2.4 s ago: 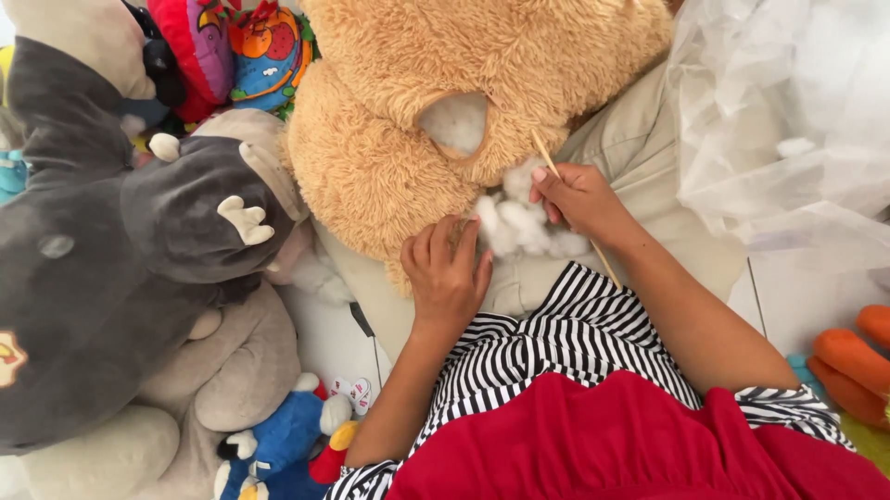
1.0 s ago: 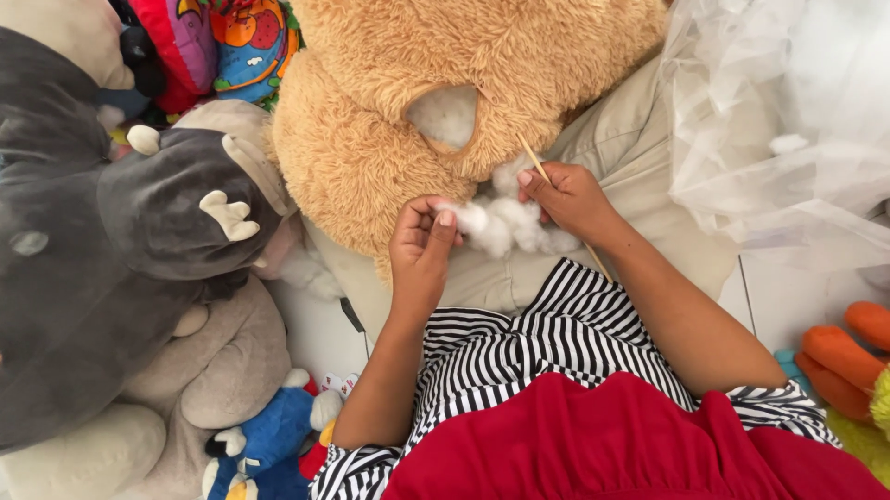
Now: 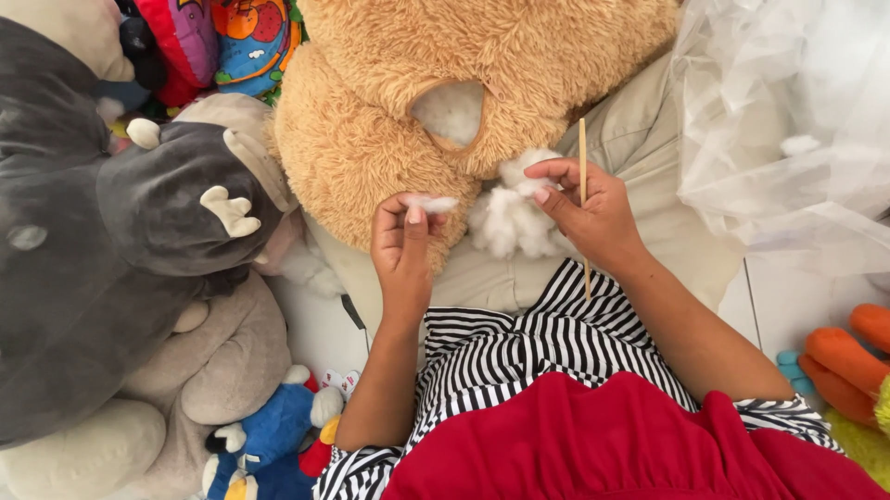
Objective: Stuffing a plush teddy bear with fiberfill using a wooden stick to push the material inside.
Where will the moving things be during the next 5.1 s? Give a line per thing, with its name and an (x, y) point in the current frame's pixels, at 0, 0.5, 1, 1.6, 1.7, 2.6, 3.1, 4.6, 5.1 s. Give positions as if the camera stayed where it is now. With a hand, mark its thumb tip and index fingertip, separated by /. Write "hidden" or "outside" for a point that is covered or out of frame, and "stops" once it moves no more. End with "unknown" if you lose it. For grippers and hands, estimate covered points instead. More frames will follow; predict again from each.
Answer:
thin wooden stick: (584, 207) (547, 227) (559, 219) (645, 197) (668, 186) (465, 153) (498, 160) (460, 144) (503, 156)
small tuft of white fiberfill: (432, 204) (487, 223) (508, 228) hidden hidden hidden hidden hidden hidden
left hand: (412, 207)/(419, 200) (478, 221)/(476, 209) (511, 234)/(507, 221) (443, 178)/(409, 139) (441, 175)/(414, 139) (436, 187)/(414, 145) stops
right hand: (537, 191)/(532, 171) (497, 238)/(500, 212) (509, 226)/(514, 220) (668, 179)/(607, 205) (673, 179)/(630, 188) (439, 164)/(442, 143) (480, 172)/(477, 151) (427, 143)/(421, 121) (491, 154)/(484, 147)

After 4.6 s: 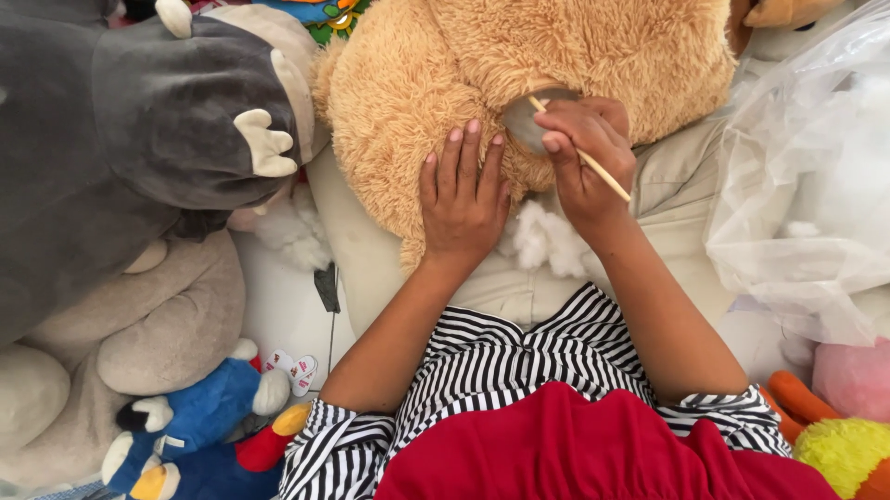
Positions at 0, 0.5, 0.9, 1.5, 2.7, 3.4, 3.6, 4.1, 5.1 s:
thin wooden stick: (578, 149) (620, 173) (625, 170) (603, 167) (540, 167) (589, 184) (549, 193) (599, 181) (673, 288)
left hand: (511, 182)/(502, 135) (510, 184)/(502, 137) (511, 184)/(502, 137) (512, 184)/(503, 138) (515, 178)/(502, 135) (513, 184)/(505, 137) (515, 184)/(504, 137) (516, 186)/(505, 138) (609, 264)/(608, 245)
right hand: (549, 138)/(537, 114) (616, 168)/(594, 158) (617, 169)/(594, 152) (588, 168)/(575, 154) (507, 156)/(505, 143) (563, 180)/(558, 167) (520, 195)/(519, 175) (584, 187)/(567, 168) (650, 233)/(634, 255)

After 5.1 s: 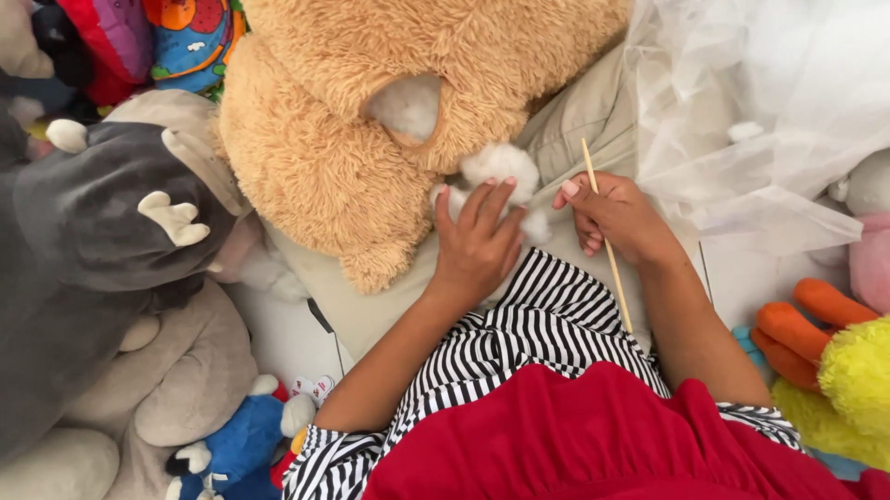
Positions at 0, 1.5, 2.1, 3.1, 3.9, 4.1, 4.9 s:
thin wooden stick: (606, 235) (661, 141) (676, 105) (533, 196) (543, 213) (540, 210) (506, 119)
large clump of white fiberfill: (501, 178) (501, 178) (501, 178) (501, 197) stops
small tuft of white fiberfill: hidden hidden hidden hidden (504, 237) (498, 231) (466, 136)
left hand: (521, 232)/(521, 211) (507, 225)/(506, 217) (505, 229)/(507, 219) (503, 232)/(481, 179) (527, 254)/(507, 213) (503, 235)/(497, 218) (438, 231)/(433, 182)
right hand: (565, 185)/(561, 211) (620, 91)/(640, 107) (620, 52)/(658, 71) (508, 207)/(503, 190) (517, 227)/(512, 221) (504, 219)/(505, 217) (463, 146)/(460, 114)

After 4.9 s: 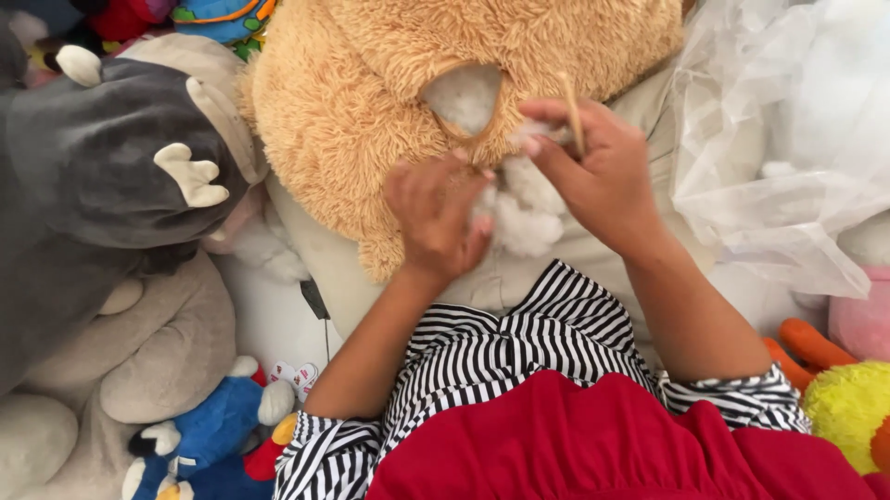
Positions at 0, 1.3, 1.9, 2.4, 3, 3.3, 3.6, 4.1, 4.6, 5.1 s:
thin wooden stick: (576, 125) (545, 131) (482, 137) (557, 127) (523, 140) (483, 168) (501, 159) (458, 179) (492, 165) (740, 204)
left hand: (491, 228)/(486, 178) (408, 144)/(418, 117) (412, 140)/(424, 111) (411, 144)/(424, 114) (411, 146)/(422, 116) (413, 144)/(419, 116) (412, 146)/(420, 117) (414, 143)/(417, 125) (417, 147)/(422, 117) (414, 148)/(423, 122)
right hand: (526, 146)/(529, 113) (546, 122)/(528, 130) (457, 138)/(449, 128) (564, 107)/(537, 125) (531, 126)/(508, 142) (477, 168)/(466, 162) (503, 158)/(489, 159) (444, 198)/(438, 175) (473, 174)/(465, 164) outside/(829, 178)

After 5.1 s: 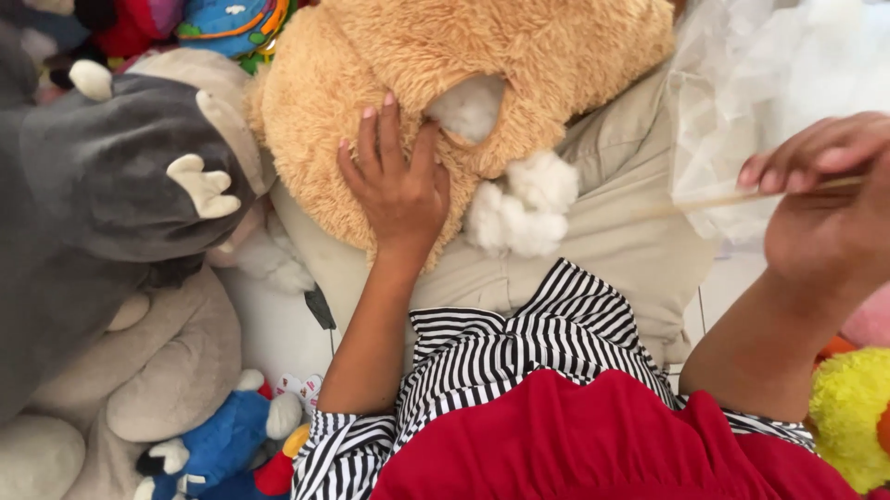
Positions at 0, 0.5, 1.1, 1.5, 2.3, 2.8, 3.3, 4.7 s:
thin wooden stick: (744, 197) (576, 217) (570, 224) (582, 220) (602, 214) (530, 84) (636, 123) (553, 148)
large clump of white fiberfill: (521, 207) (540, 199) (523, 208) stops
small tuft of white fiberfill: hidden hidden (531, 224) (529, 224) (526, 222) (484, 111) hidden hidden
left hand: (422, 153)/(431, 127) (506, 211)/(504, 176) (527, 228)/(526, 210) (538, 231)/(527, 211) (508, 214)/(506, 206) (459, 137)/(455, 116) (448, 135)/(432, 104) (453, 136)/(440, 116)
right hand: outside/(828, 169) (559, 230)/(560, 208) (526, 239)/(535, 200) (537, 226)/(535, 210) (551, 217)/(548, 206) (472, 112)/(497, 93) (682, 79)/(595, 80) (560, 138)/(532, 146)

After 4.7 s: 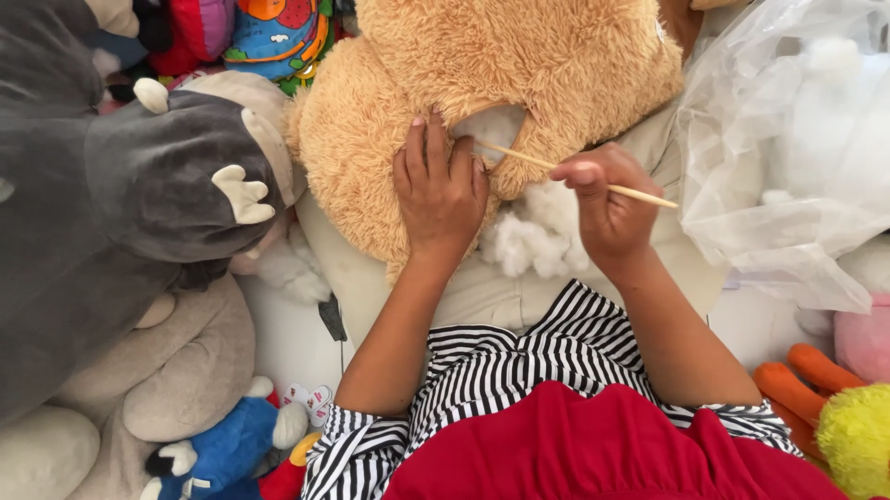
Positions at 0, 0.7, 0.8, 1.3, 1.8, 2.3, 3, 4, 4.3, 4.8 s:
thin wooden stick: (574, 174) (572, 178) (564, 176) (540, 177) (561, 173) (549, 175) (662, 174) (615, 237) (600, 204) (614, 197)
small tuft of white fiberfill: hidden hidden hidden hidden hidden hidden hidden (563, 204) (548, 168) hidden
left hand: (480, 160)/(468, 142) (477, 159)/(466, 139) (477, 160)/(465, 136) (479, 161)/(463, 130) (478, 161)/(460, 135) (478, 160)/(466, 134) (481, 162)/(466, 135) (540, 230)/(543, 204) (541, 233)/(541, 212) (499, 198)/(484, 168)
right hand: (582, 165)/(555, 171) (578, 168)/(549, 176) (570, 169)/(543, 177) (536, 167)/(516, 172) (569, 161)/(543, 173) (542, 161)/(522, 168) (696, 147)/(617, 179) (568, 209)/(568, 192) (545, 173)/(556, 138) (631, 112)/(586, 127)

